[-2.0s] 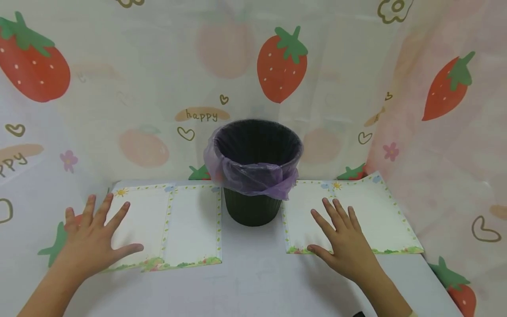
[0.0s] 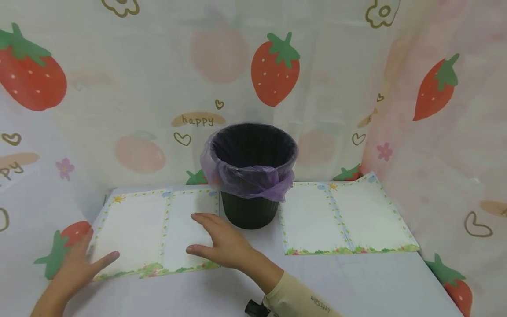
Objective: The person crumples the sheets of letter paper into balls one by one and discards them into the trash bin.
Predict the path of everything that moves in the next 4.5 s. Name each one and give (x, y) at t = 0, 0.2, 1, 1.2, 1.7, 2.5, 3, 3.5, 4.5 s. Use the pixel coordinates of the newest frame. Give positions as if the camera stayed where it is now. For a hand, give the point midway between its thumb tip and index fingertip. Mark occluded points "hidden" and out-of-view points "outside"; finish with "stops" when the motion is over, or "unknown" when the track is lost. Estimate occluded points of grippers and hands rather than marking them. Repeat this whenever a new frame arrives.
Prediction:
letter paper with decorated border: (132, 232) (132, 232) (132, 232) (132, 232) (131, 234) (129, 224) (129, 221) (133, 217) (196, 205)
left hand: (110, 233) (111, 236) (115, 248) (114, 247) (97, 243) (100, 243) (107, 243) (103, 239) (150, 229)
right hand: (191, 226) (183, 222) (170, 221) (170, 222) (171, 225) (172, 213) (173, 213) (179, 211) (240, 211)

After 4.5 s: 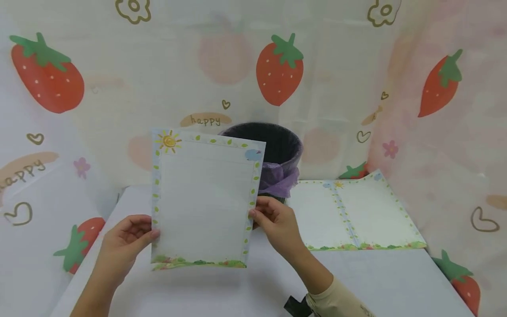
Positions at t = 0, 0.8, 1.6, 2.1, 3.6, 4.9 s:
letter paper with decorated border: (204, 200) (252, 198) (261, 190) (254, 201) (222, 203) (258, 209)
left hand: (161, 222) (204, 225) (212, 211) (225, 216) (196, 206) (233, 225)
right hand: (247, 205) (288, 206) (294, 197) (283, 205) (262, 233) (276, 216)

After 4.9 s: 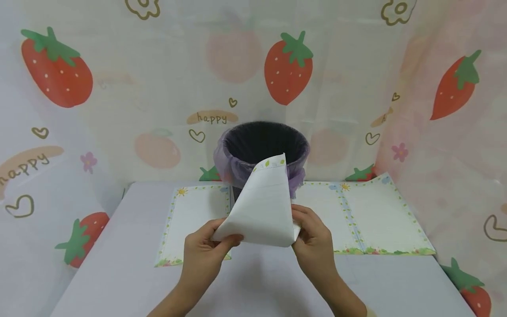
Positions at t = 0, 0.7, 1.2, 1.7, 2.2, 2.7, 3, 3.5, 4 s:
letter paper with decorated border: (263, 210) (265, 208) (261, 212) (252, 227) (242, 227) (245, 229) (247, 233) (261, 234) (269, 232)
left hand: (238, 225) (237, 227) (243, 230) (248, 228) (230, 219) (228, 224) (233, 228) (247, 229) (249, 238)
right hand: (281, 217) (279, 221) (265, 229) (255, 246) (253, 236) (258, 232) (256, 230) (267, 224) (273, 223)

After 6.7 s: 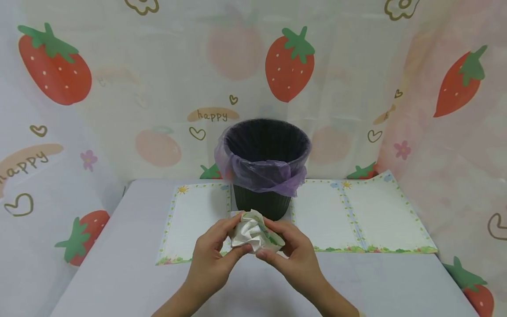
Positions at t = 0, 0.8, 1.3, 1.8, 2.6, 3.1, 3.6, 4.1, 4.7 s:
letter paper with decorated border: (254, 232) (256, 236) (258, 239) (252, 228) (256, 238) (256, 247) (259, 236) (249, 236) (252, 241)
left hand: (246, 226) (242, 230) (252, 231) (242, 225) (248, 230) (252, 240) (257, 237) (244, 231) (245, 228)
right hand: (257, 231) (255, 232) (263, 236) (261, 227) (257, 241) (260, 245) (264, 235) (259, 242) (255, 238)

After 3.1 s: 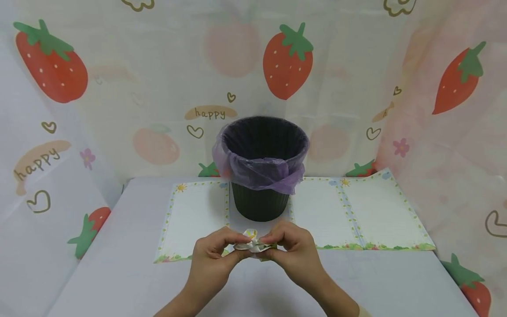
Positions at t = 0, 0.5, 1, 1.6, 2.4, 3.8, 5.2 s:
letter paper with decorated border: (253, 245) (256, 233) (247, 234) (249, 239) (259, 234) (252, 244) (250, 236)
left hand: (249, 238) (255, 234) (241, 229) (242, 226) (249, 232) stops
right hand: (257, 242) (262, 233) (256, 240) (252, 236) (259, 231) (249, 242) (255, 233)

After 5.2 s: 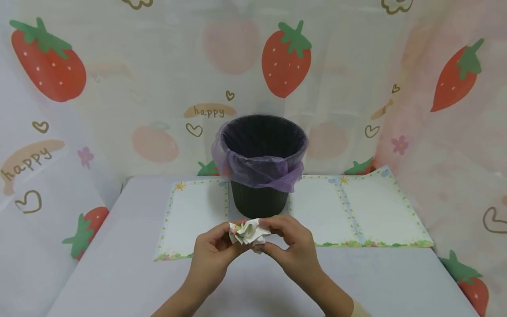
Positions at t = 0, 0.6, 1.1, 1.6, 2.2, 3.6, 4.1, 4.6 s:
letter paper with decorated border: (250, 233) (251, 228) (260, 216) (267, 209) (271, 206) (286, 176) (291, 142) (286, 111)
left hand: (247, 229) (246, 222) (234, 210) (219, 174) (223, 142) (234, 141) (233, 141) unknown
right hand: (254, 231) (255, 224) (265, 218) (271, 213) (273, 210) (290, 183) (296, 150) (290, 119)

